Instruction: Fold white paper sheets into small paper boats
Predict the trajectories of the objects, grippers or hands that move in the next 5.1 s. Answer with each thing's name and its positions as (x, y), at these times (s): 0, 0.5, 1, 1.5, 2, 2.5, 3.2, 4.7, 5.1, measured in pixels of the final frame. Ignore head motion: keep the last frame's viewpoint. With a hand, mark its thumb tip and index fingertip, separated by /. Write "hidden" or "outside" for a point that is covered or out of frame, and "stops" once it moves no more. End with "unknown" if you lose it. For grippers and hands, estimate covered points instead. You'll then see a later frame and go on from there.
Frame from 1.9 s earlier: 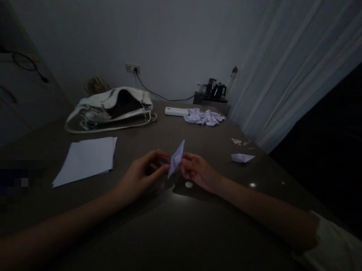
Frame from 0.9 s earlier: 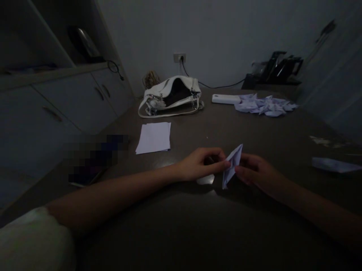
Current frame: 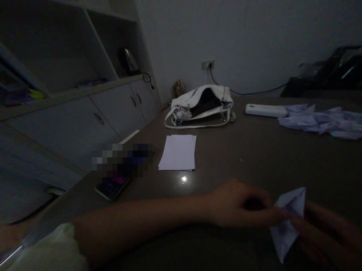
folded white paper boat: (288, 222) (292, 224) (292, 213) (291, 232) (294, 230) (289, 210) (306, 212) (311, 214) (315, 222)
left hand: (292, 223)/(271, 224) (291, 222)/(277, 225) (302, 220)/(287, 218) (290, 218)/(275, 230) (293, 222)/(280, 230) (296, 200)/(284, 217) (314, 200)/(307, 221) (317, 209)/(301, 213) (318, 215)/(298, 216)
right hand: (284, 209)/(266, 199) (283, 222)/(276, 224) (289, 233)/(278, 220) (293, 231)/(276, 218) (295, 228)/(275, 216) (293, 206)/(273, 204) (322, 199)/(290, 206) (314, 208)/(294, 207) (313, 214)/(298, 210)

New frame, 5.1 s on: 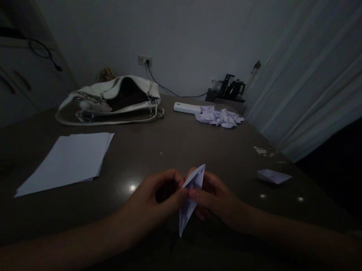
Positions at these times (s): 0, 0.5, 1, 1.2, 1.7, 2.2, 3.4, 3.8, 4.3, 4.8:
folded white paper boat: (191, 198) (190, 196) (185, 198) (184, 199) (190, 190) (184, 184) (184, 181) (182, 178) (183, 179) (184, 168)
left hand: (192, 191)/(184, 198) (190, 184)/(185, 196) (187, 191)/(193, 194) (185, 190)/(191, 195) (191, 182)/(187, 192) (182, 184)/(180, 181) (183, 181)/(185, 180) (180, 183)/(183, 172) (181, 183)/(184, 179) (180, 177)/(187, 172)
right hand: (187, 192)/(185, 191) (187, 189)/(183, 190) (185, 194)/(182, 192) (184, 194)/(185, 193) (191, 177)/(184, 185) (190, 172)/(188, 187) (184, 184)/(182, 184) (188, 178)/(185, 184) (191, 176)/(195, 187) (190, 174)/(187, 181)

